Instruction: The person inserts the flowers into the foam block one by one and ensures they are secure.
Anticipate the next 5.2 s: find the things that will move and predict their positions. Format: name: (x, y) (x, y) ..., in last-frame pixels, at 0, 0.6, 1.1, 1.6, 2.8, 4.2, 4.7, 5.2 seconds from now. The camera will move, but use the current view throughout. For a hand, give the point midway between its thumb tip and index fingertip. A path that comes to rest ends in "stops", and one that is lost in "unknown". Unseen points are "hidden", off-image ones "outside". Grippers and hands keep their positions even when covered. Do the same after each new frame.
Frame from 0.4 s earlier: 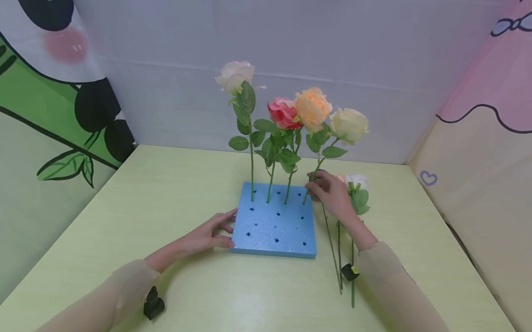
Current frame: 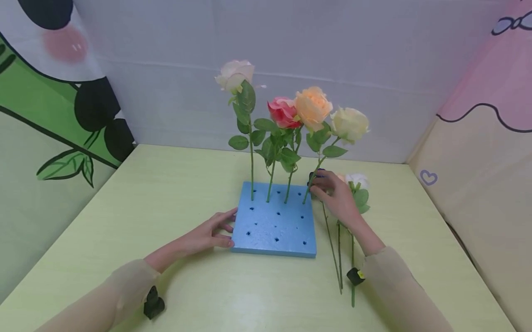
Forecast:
white rose with leafy stem: (360, 203) (360, 203) (360, 203) (360, 203) (359, 217) (367, 182) (371, 160) (386, 142)
right hand: (305, 179) (326, 186) (345, 203) (345, 219) (351, 224) (358, 194) (363, 178) (370, 168)

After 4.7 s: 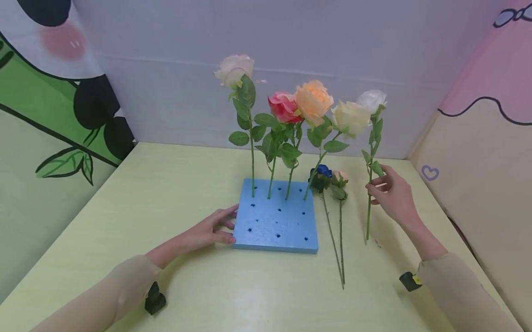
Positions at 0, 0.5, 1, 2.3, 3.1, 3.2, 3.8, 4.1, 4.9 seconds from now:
white rose with leafy stem: (372, 155) (387, 137) (409, 112) (338, 119) (296, 124) (290, 125) (268, 137) (268, 138) (262, 143)
right hand: (364, 174) (372, 164) (383, 151) (314, 162) (278, 164) (273, 164) (254, 171) (253, 171) (248, 177)

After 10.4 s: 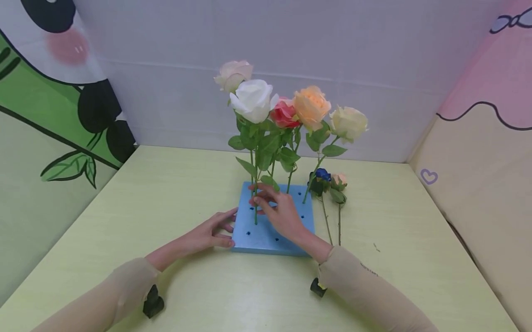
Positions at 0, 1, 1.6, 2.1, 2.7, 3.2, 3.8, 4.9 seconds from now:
right hand: (245, 193) (246, 193) (246, 193) (247, 192) (266, 192) (300, 191) (334, 190) (335, 212)

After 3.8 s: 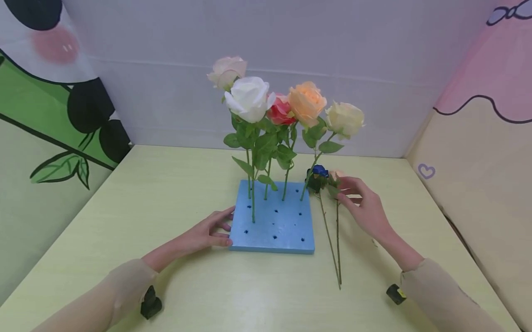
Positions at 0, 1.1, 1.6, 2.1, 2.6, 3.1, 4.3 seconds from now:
small peach rose with dark stem: (338, 219) (338, 219) (338, 219) (337, 212) (339, 206) (346, 181) (363, 132)
right hand: (331, 187) (333, 209) (328, 213) (328, 211) (332, 207) (343, 187) (351, 159)

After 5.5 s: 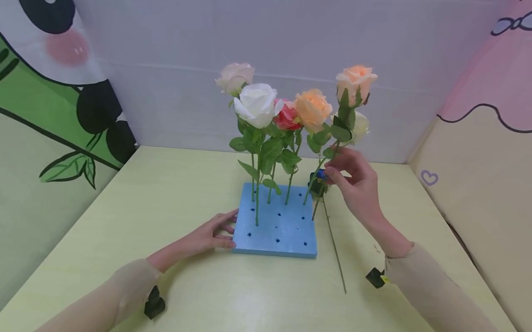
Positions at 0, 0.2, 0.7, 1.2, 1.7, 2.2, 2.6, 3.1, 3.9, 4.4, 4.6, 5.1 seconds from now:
small peach rose with dark stem: (338, 143) (324, 148) (308, 153) (293, 160) (289, 161) (288, 161) (287, 161) (287, 163) stops
right hand: (321, 159) (309, 162) (293, 169) (282, 174) (278, 173) (276, 173) (276, 178) (276, 181) (275, 182) stops

